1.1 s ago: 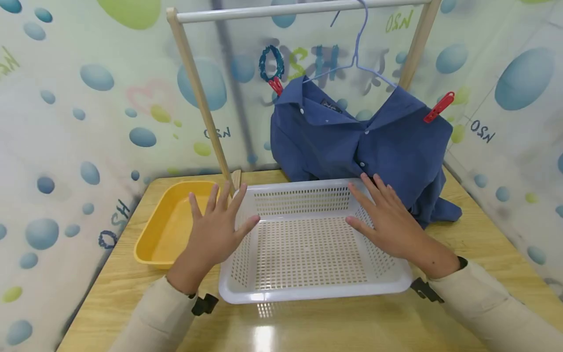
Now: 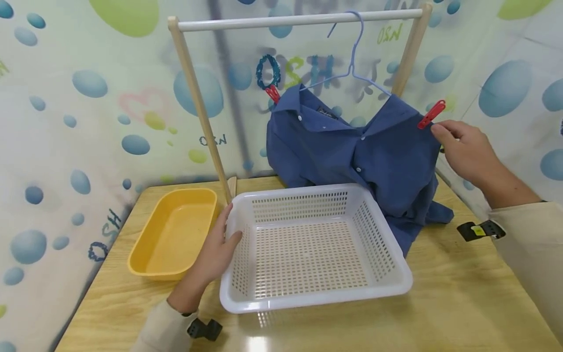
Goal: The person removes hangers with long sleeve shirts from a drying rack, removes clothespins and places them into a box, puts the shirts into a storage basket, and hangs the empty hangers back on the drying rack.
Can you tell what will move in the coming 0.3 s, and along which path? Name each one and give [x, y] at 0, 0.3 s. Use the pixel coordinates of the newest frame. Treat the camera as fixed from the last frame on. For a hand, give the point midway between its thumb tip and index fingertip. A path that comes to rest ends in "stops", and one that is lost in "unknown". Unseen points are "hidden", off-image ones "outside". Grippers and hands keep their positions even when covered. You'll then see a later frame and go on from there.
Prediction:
right hand: [431, 123] [417, 128]

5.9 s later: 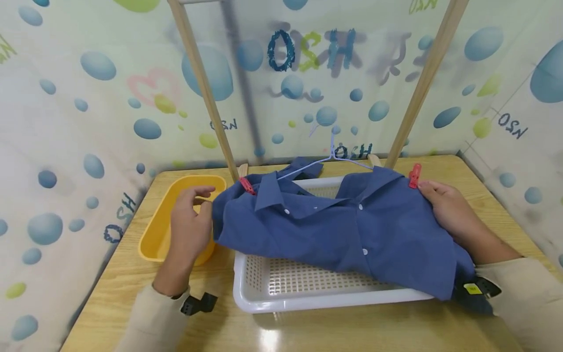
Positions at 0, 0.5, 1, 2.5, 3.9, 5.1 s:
blue long sleeve shirt: [347, 231] [348, 233] [346, 235] [342, 238] [342, 242] [342, 242]
light blue wire hanger: [333, 155] [328, 159] [322, 166] [320, 167] [316, 175] [316, 175]
red clothespin: [414, 176] [409, 179] [385, 193] stops
left hand: [206, 195] [239, 191] [241, 193] [239, 193] [239, 191] [239, 186]
right hand: [410, 183] [405, 191] [402, 178] [370, 203] stops

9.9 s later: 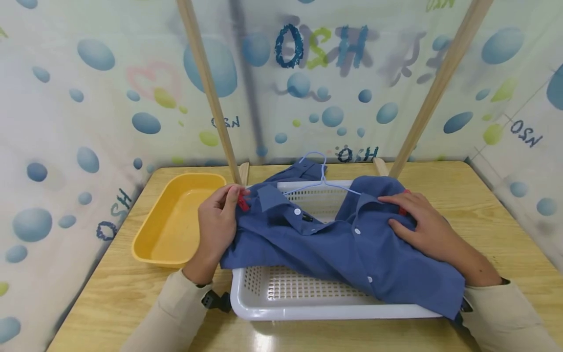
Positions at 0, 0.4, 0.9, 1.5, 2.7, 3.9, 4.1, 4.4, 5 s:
red clothespin: [243, 201] [241, 201] [241, 200] [240, 200] [213, 182] [194, 222] [195, 222] [195, 226] [196, 227]
left hand: [238, 188] [237, 187] [235, 188] [235, 186] [217, 181] [197, 230] stops

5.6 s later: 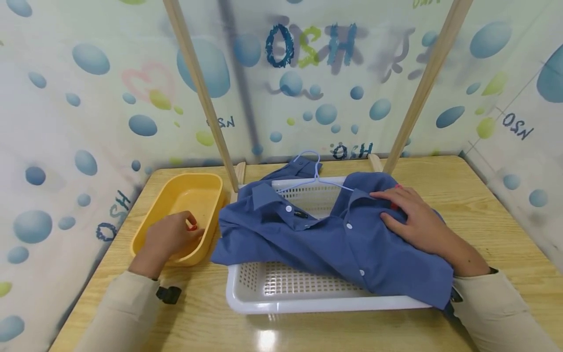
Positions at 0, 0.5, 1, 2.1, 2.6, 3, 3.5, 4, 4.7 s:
left hand: [194, 230] [188, 217] [221, 191] [368, 188] [389, 183] [392, 186] [389, 188] [390, 193] [398, 191]
right hand: [371, 205] [379, 197] [407, 207] [406, 213] stops

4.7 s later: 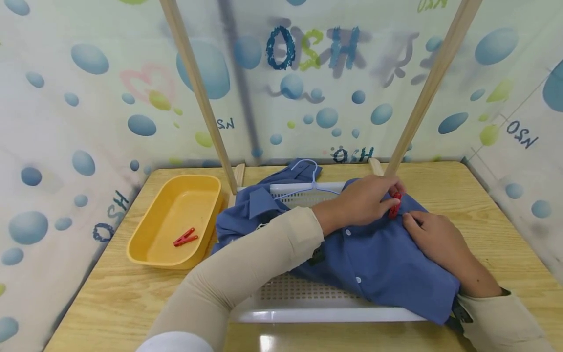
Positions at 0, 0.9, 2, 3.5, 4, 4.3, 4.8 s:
red clothespin: [395, 204] [394, 203] [394, 199] [276, 152] [225, 172] [205, 187] [178, 205]
left hand: [398, 199] [397, 197] [393, 187] [271, 140] [217, 160] [196, 177] [179, 200]

